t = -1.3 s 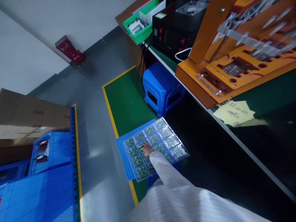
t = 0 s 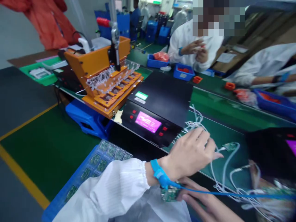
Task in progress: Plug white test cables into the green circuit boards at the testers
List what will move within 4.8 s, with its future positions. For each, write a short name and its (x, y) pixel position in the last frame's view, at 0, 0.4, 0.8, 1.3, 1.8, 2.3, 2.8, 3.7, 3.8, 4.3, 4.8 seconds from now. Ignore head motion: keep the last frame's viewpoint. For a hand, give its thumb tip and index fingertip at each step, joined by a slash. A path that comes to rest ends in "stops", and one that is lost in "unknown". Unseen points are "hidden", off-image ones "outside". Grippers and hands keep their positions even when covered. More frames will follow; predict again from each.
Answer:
stack of green circuit boards: (169, 194) (256, 218) (270, 119) (210, 89) (223, 88) (228, 89) (224, 93) (230, 91) (231, 94) (232, 99) (233, 101)
white test cable: (196, 120) (196, 120) (196, 120) (198, 123) (227, 122) (227, 120) (225, 120) (222, 121) (221, 121) (226, 120) (228, 121)
left hand: (214, 149)/(207, 140) outside outside/(260, 129) (214, 94)/(216, 92) (231, 95)/(226, 92) (245, 96)/(229, 93) (236, 101)/(224, 98) (232, 96)/(225, 95) (232, 98)/(227, 97) (231, 104)/(225, 102) (227, 104)/(224, 103)
right hand: (186, 204)/(177, 196) (271, 203)/(259, 210) (291, 110)/(285, 99) (195, 108)/(197, 107) (224, 104)/(217, 104) (230, 106)/(217, 106) (228, 107)/(215, 108) unknown

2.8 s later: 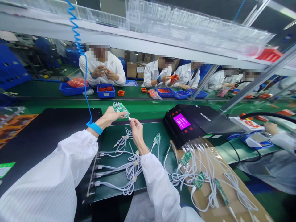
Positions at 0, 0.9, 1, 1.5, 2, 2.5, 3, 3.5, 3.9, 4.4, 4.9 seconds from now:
stack of green circuit boards: (121, 110) (124, 107) (126, 108) (129, 112) (129, 113) stops
left hand: (131, 113)/(125, 112) (128, 110)/(124, 110) (129, 111)/(126, 111) (130, 116)/(126, 117) (129, 117)/(125, 118) (129, 118)/(127, 119) (129, 118)/(126, 119) (129, 118)/(126, 119) (127, 118)/(128, 119) (129, 118)/(128, 120) (129, 118)/(126, 120)

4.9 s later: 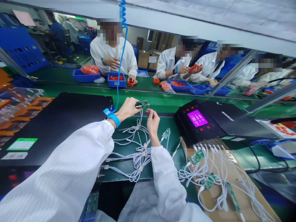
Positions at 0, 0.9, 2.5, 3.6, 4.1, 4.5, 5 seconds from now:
stack of green circuit boards: (142, 105) (130, 105) (131, 113) (130, 108) (131, 107) stops
white test cable: (146, 133) (145, 127) (142, 130) stops
left hand: (140, 109)/(136, 110) (126, 111)/(126, 108) (139, 118)/(135, 117) (138, 111)/(130, 107) (140, 109)/(133, 106) stops
right hand: (148, 110)/(145, 110) (140, 112)/(140, 112) (152, 115)/(151, 115) (145, 118)/(143, 119) (141, 120)/(140, 118) (143, 119)/(141, 117) (141, 122)/(143, 121)

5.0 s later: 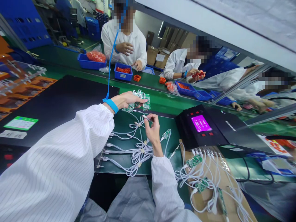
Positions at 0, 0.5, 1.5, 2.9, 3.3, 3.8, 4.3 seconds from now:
stack of green circuit boards: (141, 101) (142, 99) (143, 99) (152, 103) stops
left hand: (149, 104)/(142, 102) (151, 101)/(143, 99) (151, 104)/(141, 99) (154, 107)/(150, 109) stops
right hand: (146, 119)/(148, 118) (150, 115)/(149, 116) (148, 114)/(147, 115) (157, 112)/(156, 109) (157, 109)/(156, 109) stops

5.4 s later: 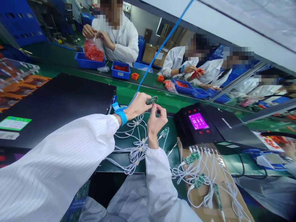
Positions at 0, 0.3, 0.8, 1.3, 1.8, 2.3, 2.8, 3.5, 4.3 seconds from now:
stack of green circuit boards: (152, 101) (151, 101) (151, 105) (135, 91) (137, 99) (139, 107) stops
white test cable: (145, 125) (144, 126) (149, 126) (146, 123) (150, 122) stops
white test cable: hidden hidden hidden hidden hidden (145, 135) (145, 135) (141, 140) (145, 137)
left hand: (153, 104)/(145, 106) (152, 105)/(146, 108) (153, 110)/(148, 111) (143, 90)/(141, 95) (142, 93)/(142, 96) (145, 104)/(144, 102) (145, 108)/(143, 104) (144, 110)/(145, 106) (143, 111)/(144, 108)
right hand: (156, 105)/(153, 105) (156, 105)/(153, 106) (157, 107)/(155, 107) (144, 99)/(150, 98) (132, 111)/(131, 109) (149, 133)/(149, 132) (150, 129)/(155, 133) (137, 140)/(136, 138) (144, 127)/(145, 129)

